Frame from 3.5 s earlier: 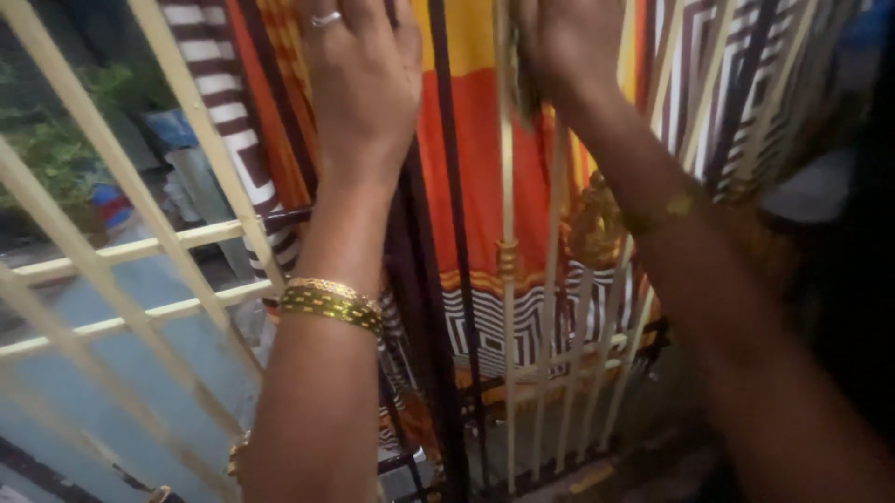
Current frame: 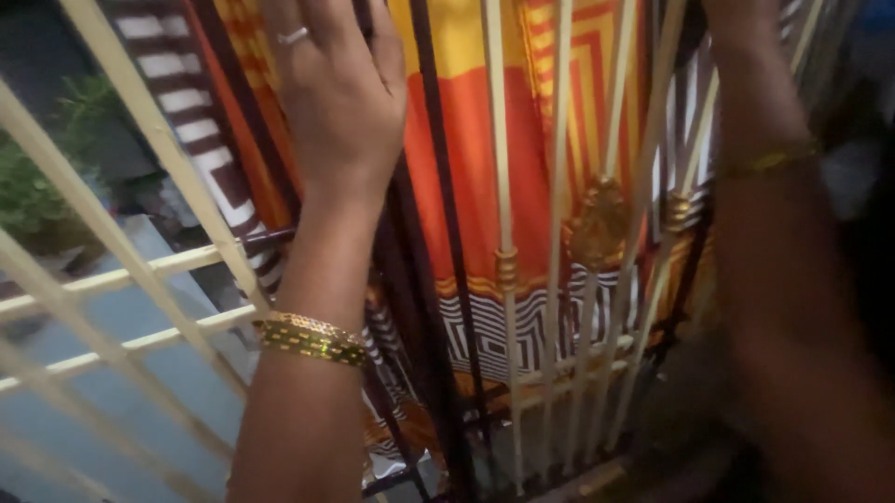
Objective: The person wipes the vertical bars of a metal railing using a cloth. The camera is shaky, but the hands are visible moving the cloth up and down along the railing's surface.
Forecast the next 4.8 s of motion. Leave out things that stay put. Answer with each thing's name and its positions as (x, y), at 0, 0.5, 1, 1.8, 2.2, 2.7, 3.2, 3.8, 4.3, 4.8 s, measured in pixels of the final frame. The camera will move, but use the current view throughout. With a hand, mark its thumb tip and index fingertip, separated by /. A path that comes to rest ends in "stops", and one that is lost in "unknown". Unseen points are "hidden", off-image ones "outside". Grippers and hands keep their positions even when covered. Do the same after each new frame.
small greenish cleaning cloth: hidden (680, 111) (637, 97) (621, 219) (620, 242) (602, 225) (591, 258) (487, 295) (489, 281) (497, 271)
left hand: (377, 8)/outside outside outside (390, 162)/(325, 105) (378, 181)/(360, 120) stops

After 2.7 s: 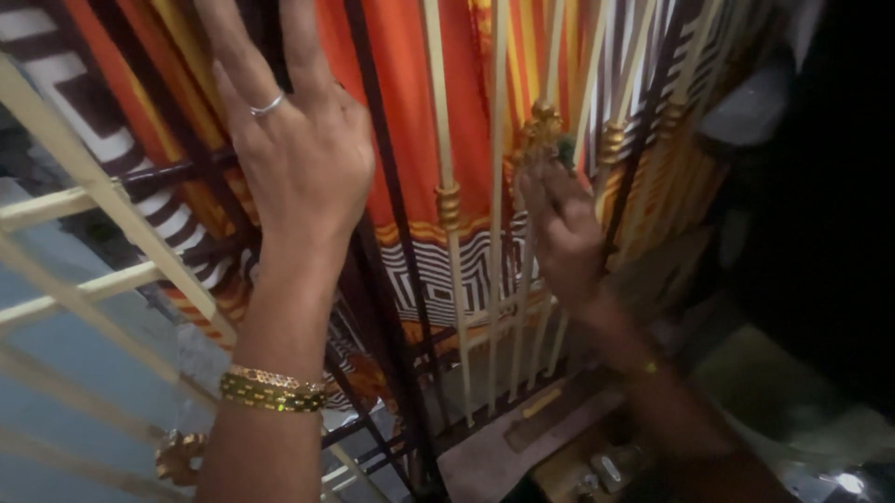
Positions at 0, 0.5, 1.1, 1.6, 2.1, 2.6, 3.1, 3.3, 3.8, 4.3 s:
small greenish cleaning cloth: (554, 154) (542, 190) (440, 232) (441, 218) (450, 206) (461, 232) (448, 232) (495, 242) (610, 126) (605, 135)
left hand: (313, 103)/(289, 25) (316, 102)/(288, 24) (308, 104)/(283, 28) (310, 104)/(279, 22) (314, 100)/(284, 21) (319, 107)/(289, 28) (311, 106)/(284, 27) (301, 108)/(280, 29) (298, 110)/(279, 27) (294, 115)/(283, 32)
right hand: (534, 196)/(526, 167) (540, 221)/(528, 208) (414, 193)/(419, 188) (420, 231)/(444, 201) (427, 202)/(439, 173) (464, 164)/(429, 204) (445, 230)/(455, 195) (503, 244)/(525, 213) (596, 124)/(619, 104) (591, 119)/(594, 121)

